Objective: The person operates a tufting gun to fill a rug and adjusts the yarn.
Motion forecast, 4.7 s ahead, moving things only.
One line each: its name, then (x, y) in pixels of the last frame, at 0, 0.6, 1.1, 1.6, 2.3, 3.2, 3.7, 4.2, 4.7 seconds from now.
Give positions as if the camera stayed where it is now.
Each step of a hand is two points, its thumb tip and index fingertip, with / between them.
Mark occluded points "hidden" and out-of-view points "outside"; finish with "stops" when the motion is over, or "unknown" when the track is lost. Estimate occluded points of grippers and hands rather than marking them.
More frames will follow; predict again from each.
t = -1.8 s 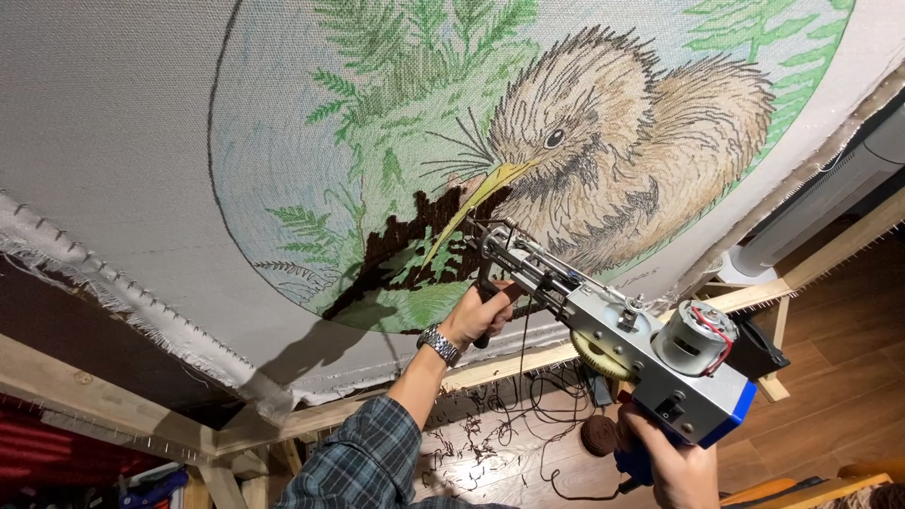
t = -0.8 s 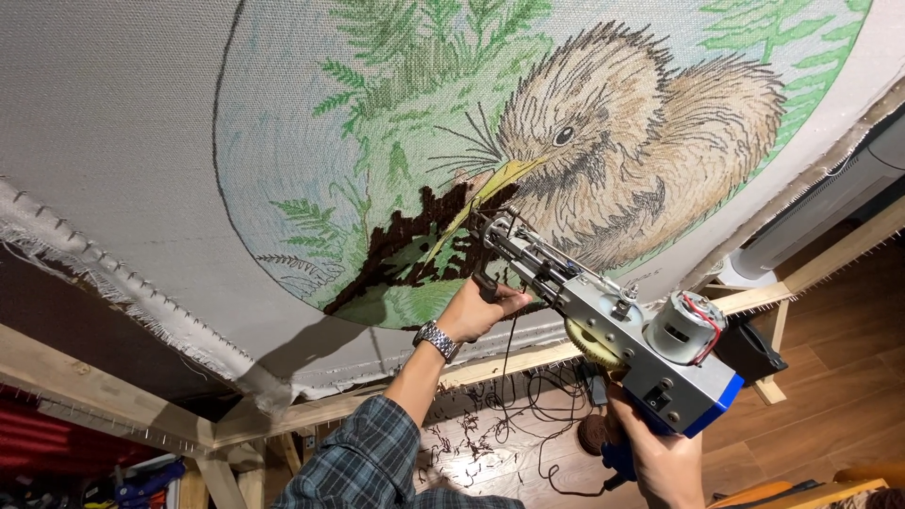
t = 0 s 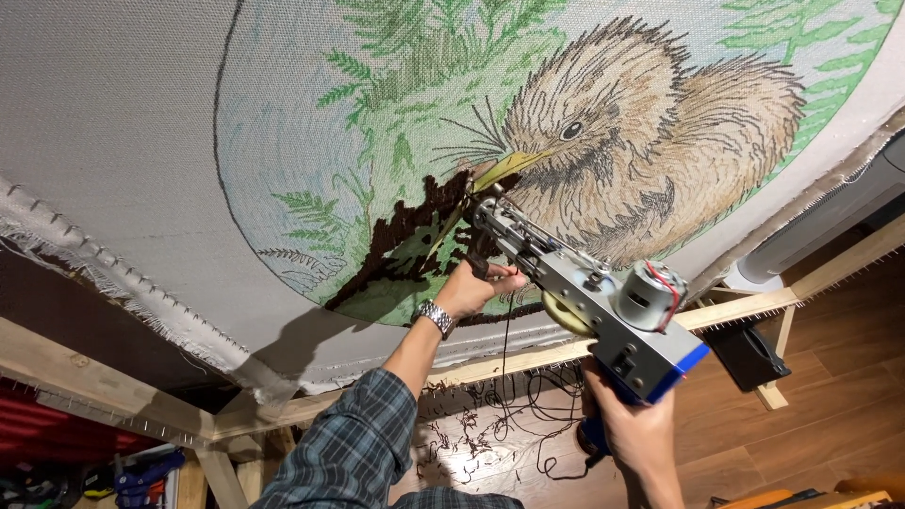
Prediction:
silver and blue tufting gun: (600, 307) (581, 283) (585, 281) (588, 278) (612, 313) (652, 352) (633, 344) (625, 342) (614, 336)
left hand: (522, 277)/(517, 280) (514, 258)/(502, 249) (516, 253)/(509, 243) (513, 250)/(502, 233) (523, 269)/(514, 281) (548, 305)/(547, 305) (544, 308)/(536, 302) (538, 310)/(531, 300) (532, 306)/(526, 295)
right hand: (590, 377)/(633, 364) (571, 347)/(596, 339) (576, 346)/(601, 331) (578, 342)/(588, 326) (599, 383)/(608, 373) (635, 416)/(656, 400) (617, 413)/(631, 393) (607, 410)/(629, 386) (600, 404)/(625, 380)

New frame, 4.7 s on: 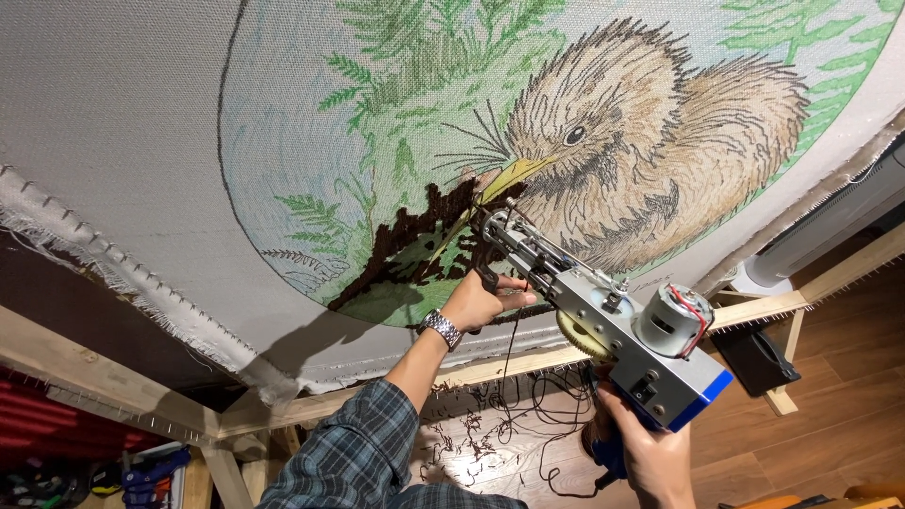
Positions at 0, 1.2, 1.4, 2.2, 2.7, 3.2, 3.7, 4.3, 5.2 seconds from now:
silver and blue tufting gun: (618, 328) (572, 288) (575, 285) (582, 283) (609, 317) (665, 357) (690, 351) (678, 347) (669, 355)
left hand: (536, 299)/(530, 289) (509, 260)/(502, 256) (509, 259)/(494, 248) (510, 252)/(496, 238) (525, 271)/(519, 276) (560, 303)/(557, 308) (465, 212)/(470, 213) (508, 300)/(513, 259) (557, 306)/(549, 303)
right hand: (603, 394)/(629, 372) (565, 350)/(593, 337) (567, 351)/(590, 336) (570, 351)/(578, 337) (594, 390)/(610, 375) (659, 468)/(656, 431) (667, 417)/(677, 444) (665, 418)/(680, 430) (661, 428)/(680, 458)

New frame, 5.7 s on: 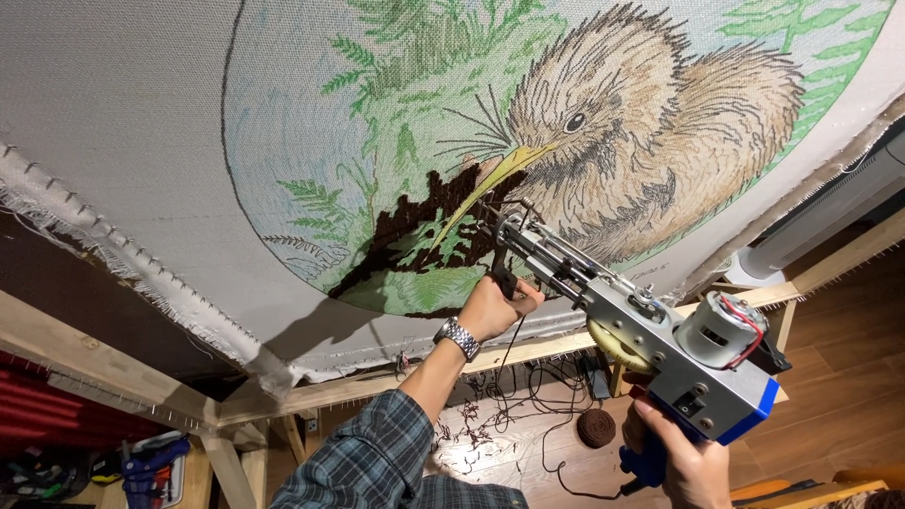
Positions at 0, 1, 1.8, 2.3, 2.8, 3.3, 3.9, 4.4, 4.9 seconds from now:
silver and blue tufting gun: (646, 329) (621, 308) (577, 267) (581, 266) (584, 260) (594, 273) (674, 320) (633, 311) (618, 300)
left hand: (527, 294)/(529, 279) (537, 282)/(517, 266) (514, 241)/(502, 232) (512, 236)/(497, 223) (516, 229)/(499, 213) (513, 238)/(503, 224) (562, 280)/(554, 282) (549, 285)/(538, 276) (540, 274)/(525, 263)
right hand: (639, 404)/(645, 401) (610, 380)/(620, 364) (565, 333)/(575, 324) (570, 330)/(572, 320) (572, 326)/(572, 319) (583, 346)/(595, 325) (662, 395)/(671, 398) (623, 386)/(633, 373) (610, 370)/(623, 354)

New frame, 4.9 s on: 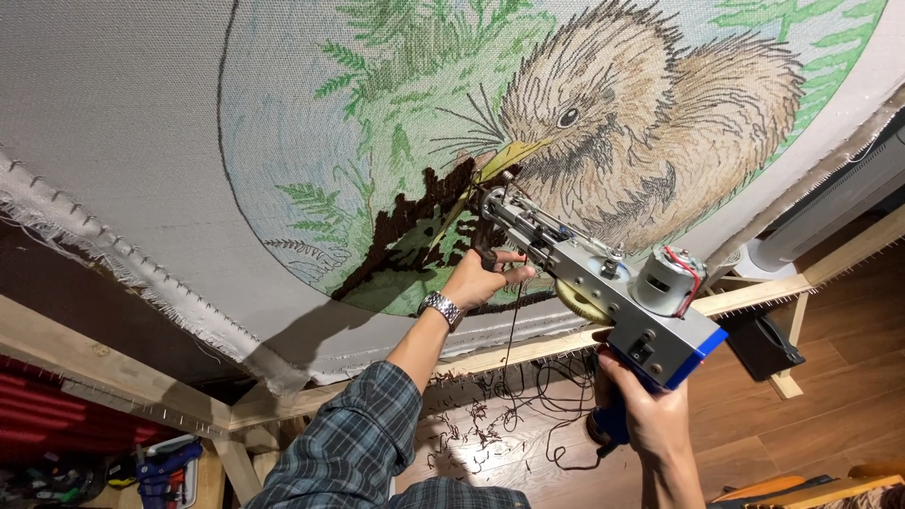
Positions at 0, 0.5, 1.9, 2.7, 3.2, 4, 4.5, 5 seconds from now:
silver and blue tufting gun: (614, 291) (574, 254) (652, 314) (675, 325) (664, 321) (630, 302) (587, 269) (582, 261)
left hand: (535, 267)/(523, 257) (511, 235)/(498, 229) (557, 276)/(541, 247) (563, 294)/(568, 293) (553, 304)/(549, 307) (524, 290)/(537, 275) (520, 249)/(516, 245) (514, 238)/(508, 235)
right hand: (606, 360)/(619, 344) (566, 323)/(593, 313) (644, 390)/(657, 397) (672, 405)/(678, 424) (661, 395)/(671, 409) (621, 368)/(626, 378) (575, 333)/(584, 324) (570, 327)/(579, 326)

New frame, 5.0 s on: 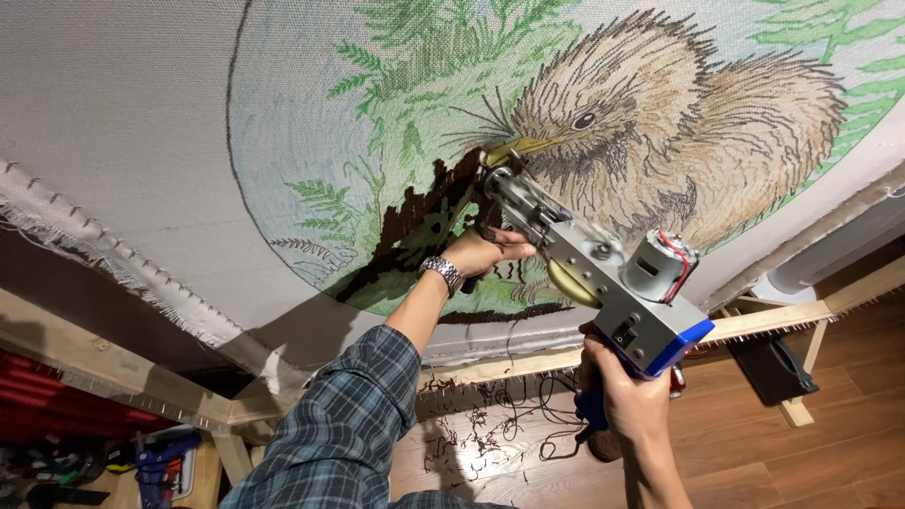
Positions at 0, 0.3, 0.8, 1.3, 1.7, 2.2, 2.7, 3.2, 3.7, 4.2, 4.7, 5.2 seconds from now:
silver and blue tufting gun: (605, 277) (612, 275) (623, 274) (654, 306) (705, 353) (688, 343) (667, 338) (656, 325) (605, 283) (604, 277) (608, 275) (633, 305)
left hand: (534, 249)/(527, 244) (540, 248)/(535, 237) (540, 245)/(541, 235) (562, 278)/(559, 267) (598, 304)/(596, 298) (570, 314)/(544, 322) (570, 325)/(560, 307) (563, 320)/(555, 298) (542, 271)/(533, 254) (534, 261)/(525, 242) (537, 257)/(528, 234) (549, 273)/(546, 265)
right hand: (590, 345)/(599, 345) (598, 345)/(602, 334) (607, 345)/(617, 331) (639, 387)/(651, 393) (694, 436)/(698, 430) (678, 425)/(681, 414) (657, 421)/(666, 417) (647, 406)/(659, 408) (602, 363)/(634, 349) (594, 353)/(598, 340) (595, 350)/(605, 336) (619, 383)/(628, 372)

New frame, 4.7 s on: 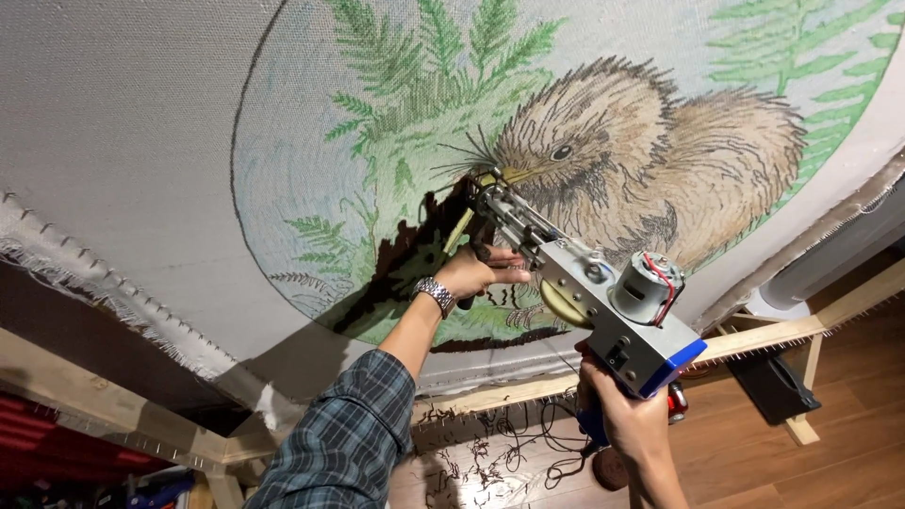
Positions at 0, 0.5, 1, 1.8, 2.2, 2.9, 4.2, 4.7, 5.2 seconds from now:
silver and blue tufting gun: (597, 294) (622, 323) (679, 359) (642, 353) (619, 322) (594, 304) (677, 369) (656, 361) (638, 344)
left hand: (528, 279)/(518, 257) (540, 294)/(537, 287) (572, 322)/(561, 315) (553, 341)/(549, 328) (542, 310)/(542, 300) (528, 282)/(523, 282) (576, 325)/(572, 333) (559, 342)/(563, 323) (546, 332)/(550, 317)
right hand: (588, 369)/(598, 355) (614, 402)/(622, 391) (677, 453)/(698, 431) (640, 430)/(650, 423) (611, 395)/(620, 390) (589, 379)/(595, 364) (676, 453)/(682, 448) (654, 443)/(661, 434) (637, 423)/(647, 419)

